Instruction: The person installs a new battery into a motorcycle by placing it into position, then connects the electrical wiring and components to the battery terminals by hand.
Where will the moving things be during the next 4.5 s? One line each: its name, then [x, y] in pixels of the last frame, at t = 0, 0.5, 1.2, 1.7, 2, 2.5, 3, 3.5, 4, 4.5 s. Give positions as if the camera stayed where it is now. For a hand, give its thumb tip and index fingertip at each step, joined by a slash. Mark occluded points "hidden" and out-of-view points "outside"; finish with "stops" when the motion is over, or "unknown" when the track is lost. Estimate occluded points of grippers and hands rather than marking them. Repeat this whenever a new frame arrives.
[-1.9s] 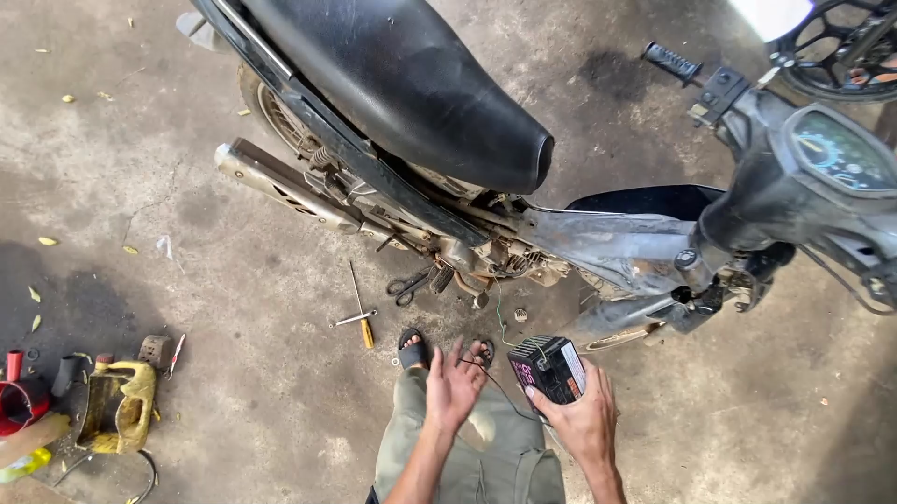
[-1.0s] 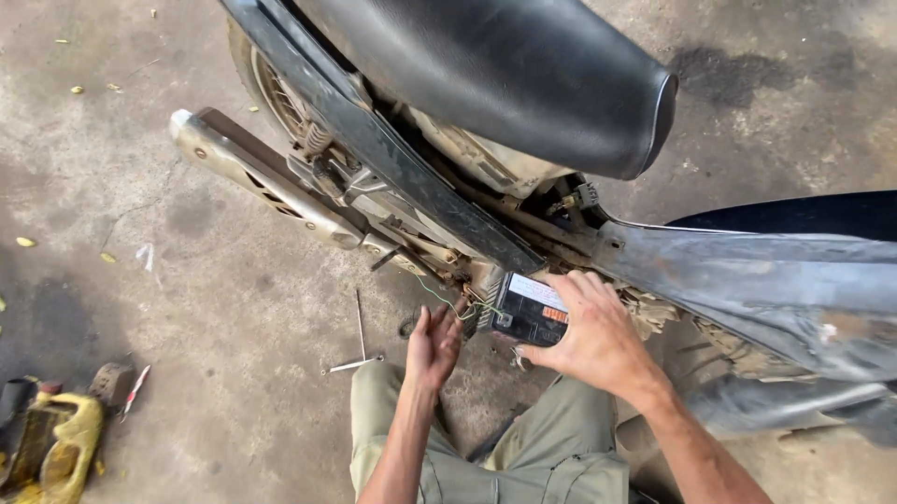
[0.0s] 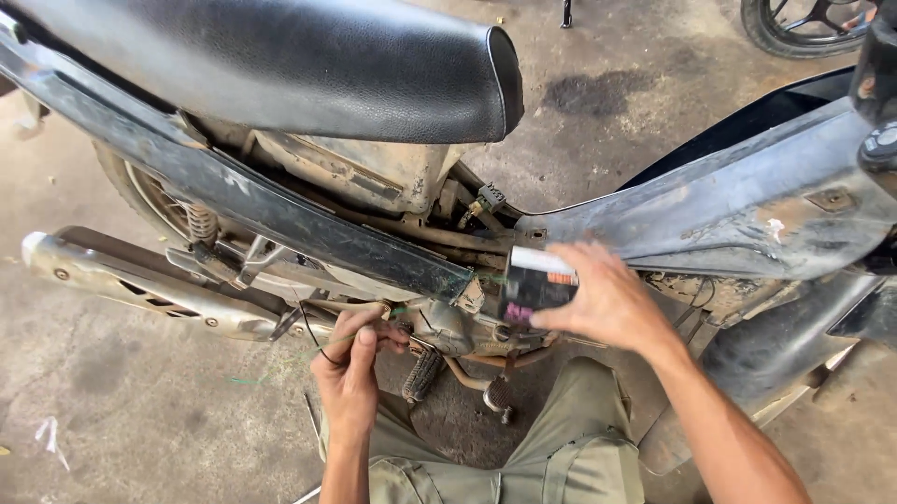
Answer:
black motorcycle battery: [538, 287] [519, 230] [548, 214] [486, 196] [493, 204] [486, 214] [504, 208] [510, 199] stops
thin green wire: [392, 314] [364, 262] [497, 232] [470, 236] [469, 232] [459, 240] [436, 246] [518, 302] [521, 346] [549, 369]
thin black wire: [320, 346] [367, 221] hidden hidden hidden hidden hidden [552, 296] [597, 325] [583, 324]
left hand: [372, 333]/[380, 312] [413, 246]/[425, 234] [481, 213]/[474, 207] [468, 270]/[466, 245] [468, 269]/[468, 237] [462, 264]/[466, 234] [463, 263]/[472, 248] [555, 354]/[561, 327] [499, 412]/[500, 381] [573, 445]/[590, 421]
right hand: [537, 327]/[546, 246] [524, 264]/[548, 196] [557, 240]/[595, 185] [498, 219]/[509, 162] [522, 229]/[502, 171] [517, 234]/[500, 184] [515, 223]/[532, 168] [560, 345]/[553, 319] [660, 338]/[646, 328] [609, 358]/[606, 341]

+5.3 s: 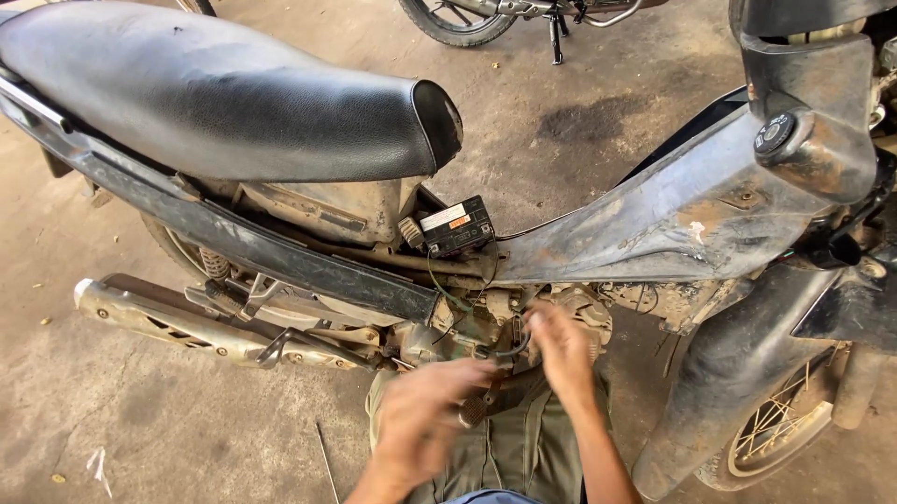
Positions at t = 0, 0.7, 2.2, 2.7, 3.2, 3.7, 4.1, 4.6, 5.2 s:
thin green wire: [455, 305] [443, 290] [512, 257] [557, 280] [567, 282] [565, 280] [551, 282] [506, 236] [495, 238]
thin black wire: [484, 301] [469, 313] hidden [486, 311] stops
left hand: [464, 407]/[483, 374] [529, 388]/[529, 359] [600, 254]/[646, 206] [608, 246]/[645, 201] [605, 246]/[651, 201] [608, 245]/[648, 201] [597, 244]/[641, 199] [601, 248]/[640, 206] [602, 247]/[633, 212]
right hand: [533, 321]/[527, 304] [543, 382]/[537, 370] [689, 278]/[694, 262] [626, 260]/[661, 259] [630, 258]/[641, 264] [627, 260]/[638, 267] [645, 261]/[659, 259] [643, 262]/[655, 263] [638, 266]/[648, 268]

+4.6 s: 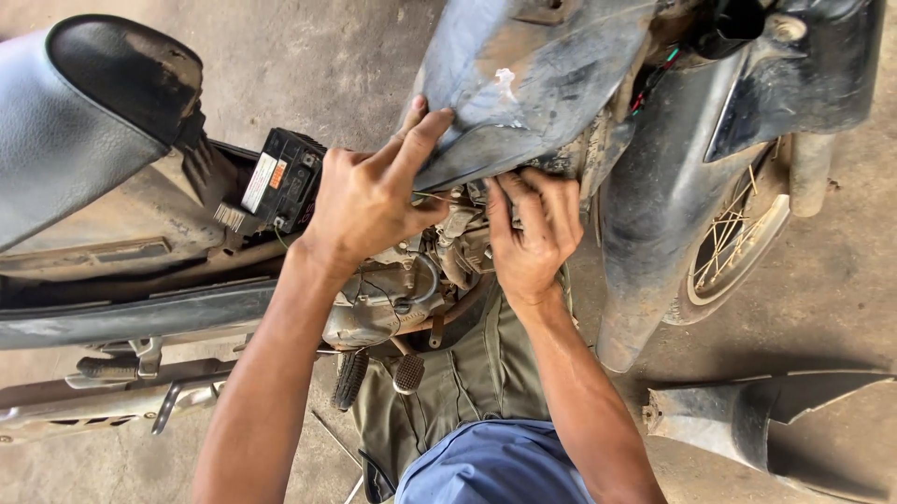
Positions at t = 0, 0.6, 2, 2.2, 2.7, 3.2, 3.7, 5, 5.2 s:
thin green wire: [285, 242] [279, 247] [276, 250] [275, 252] [276, 257] [278, 258] [273, 260] [339, 299] [355, 280]
left hand: [438, 182]/[438, 112] [441, 179]/[437, 124] [433, 193]/[431, 126] [439, 197]/[431, 125] [439, 197]/[432, 123] [444, 197]/[437, 123] [426, 193]/[423, 136] [485, 242]/[485, 221] [464, 211]/[473, 185]
right hand: [489, 181]/[500, 178] [485, 190]/[491, 191] [487, 186]/[494, 179] [474, 188]/[484, 178] [487, 192]/[492, 184] [478, 188]/[481, 183] [475, 188]/[489, 170] [541, 199]/[537, 164] [547, 187]/[533, 162]

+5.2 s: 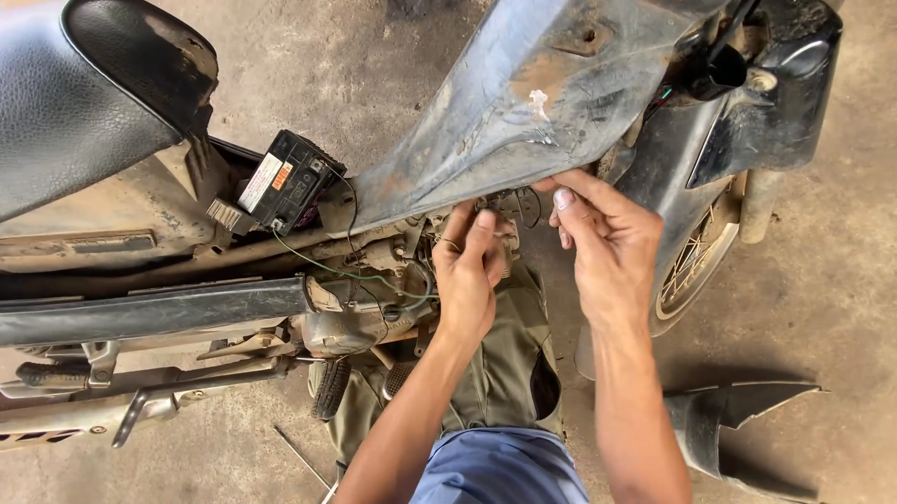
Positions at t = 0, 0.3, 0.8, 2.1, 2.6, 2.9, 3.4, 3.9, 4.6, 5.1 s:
thin green wire: [370, 279] [378, 264] [369, 259] [366, 271] [365, 263] [370, 263] [379, 265] [376, 269] [373, 266] [370, 272]
left hand: [480, 216]/[489, 193] [516, 201]/[511, 199] [480, 195]/[478, 197] [469, 194]/[474, 228] [458, 191]/[459, 222] [464, 189]/[456, 215] [465, 189]/[464, 213] [464, 190]/[466, 213] [462, 188]/[466, 203] [467, 199]/[469, 213]
right hand: [566, 198]/[555, 174] [566, 184]/[556, 167] [531, 186]/[552, 166] [483, 187]/[490, 191] [479, 179]/[486, 191] [480, 181]/[485, 190] [485, 180]/[491, 192] [480, 180]/[490, 194] [483, 175]/[490, 189] [475, 179]/[485, 197]

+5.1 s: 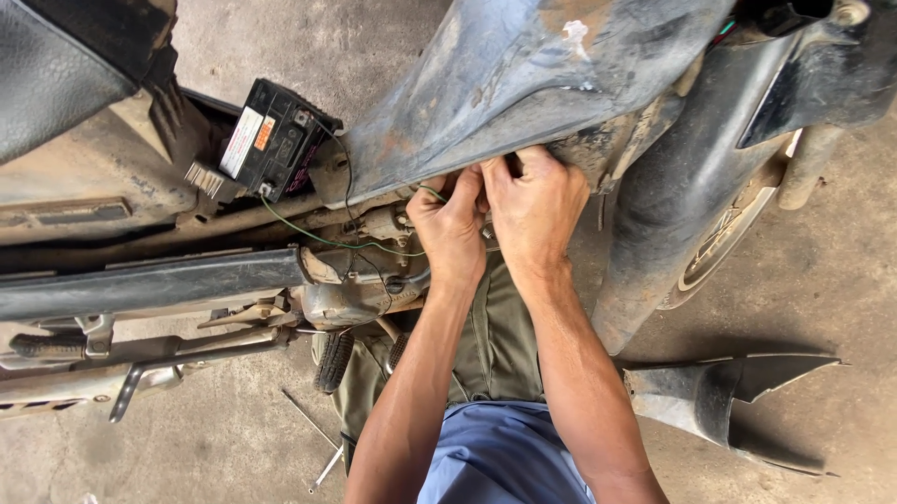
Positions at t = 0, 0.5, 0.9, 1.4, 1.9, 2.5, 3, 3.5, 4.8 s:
thin green wire: [364, 245] [359, 244] [364, 249] [363, 247] [361, 246] [362, 243] [362, 239] [315, 261] [273, 368]
left hand: [476, 161]/[477, 178] [471, 161]/[477, 186] [474, 161]/[475, 193] [473, 162]/[476, 160] [474, 160]/[475, 160] [476, 162]/[473, 164] [475, 159]/[474, 170] [422, 253]/[441, 238] [179, 437]/[202, 422]
right hand: [486, 138]/[497, 159] [488, 136]/[498, 178] [492, 144]/[499, 188] [490, 136]/[490, 188] [487, 132]/[492, 185] [485, 133]/[487, 188] [481, 129]/[492, 188] [492, 192]/[493, 169] [239, 265]/[201, 179]

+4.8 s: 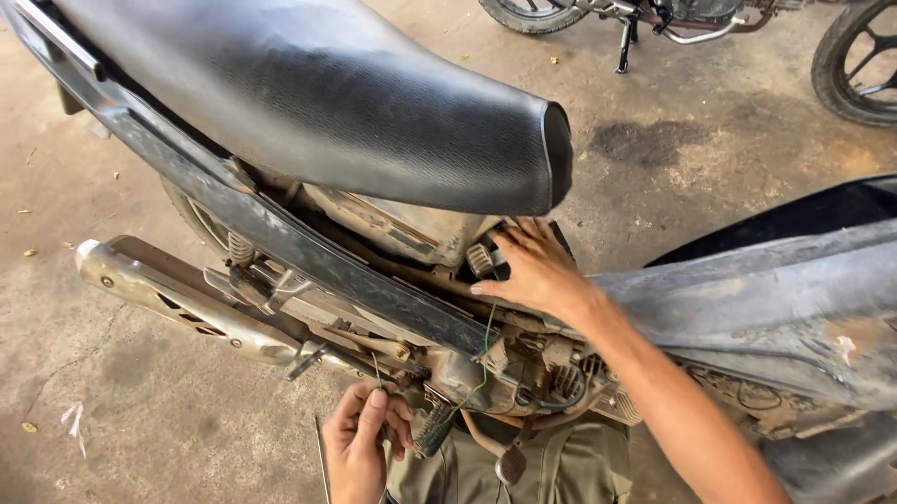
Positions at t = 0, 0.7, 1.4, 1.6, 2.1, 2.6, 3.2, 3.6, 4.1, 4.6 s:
thin green wire: [476, 385] [464, 349] [478, 349] [479, 345] [477, 349] [464, 352] [468, 363] [497, 341] [442, 384] [458, 378]
small finned grey and green regulator module: [481, 260] [514, 306] [512, 307] [508, 306] [518, 315] [531, 364] [533, 385] [534, 397] [535, 411] [563, 437]
cream wiring connector plug: hidden [503, 299] [504, 300] [502, 302] [503, 309] [483, 284] [476, 275] [471, 261] stops
left hand: [378, 392]/[394, 391] [487, 294]/[493, 283] [492, 301]/[500, 293] [491, 299]/[499, 293] [503, 302]/[501, 298] [471, 288]/[478, 275] [464, 286]/[470, 267] [464, 272]/[465, 265] [291, 396]/[311, 388] [453, 461]/[470, 444]
right hand: [472, 290]/[484, 220] [505, 321]/[524, 295] [505, 315]/[526, 302] [499, 307]/[520, 302] [508, 314]/[525, 312] [520, 327]/[525, 359] [487, 287]/[490, 266] [577, 328]/[574, 337] [518, 377]/[528, 356] [546, 398]/[532, 402]

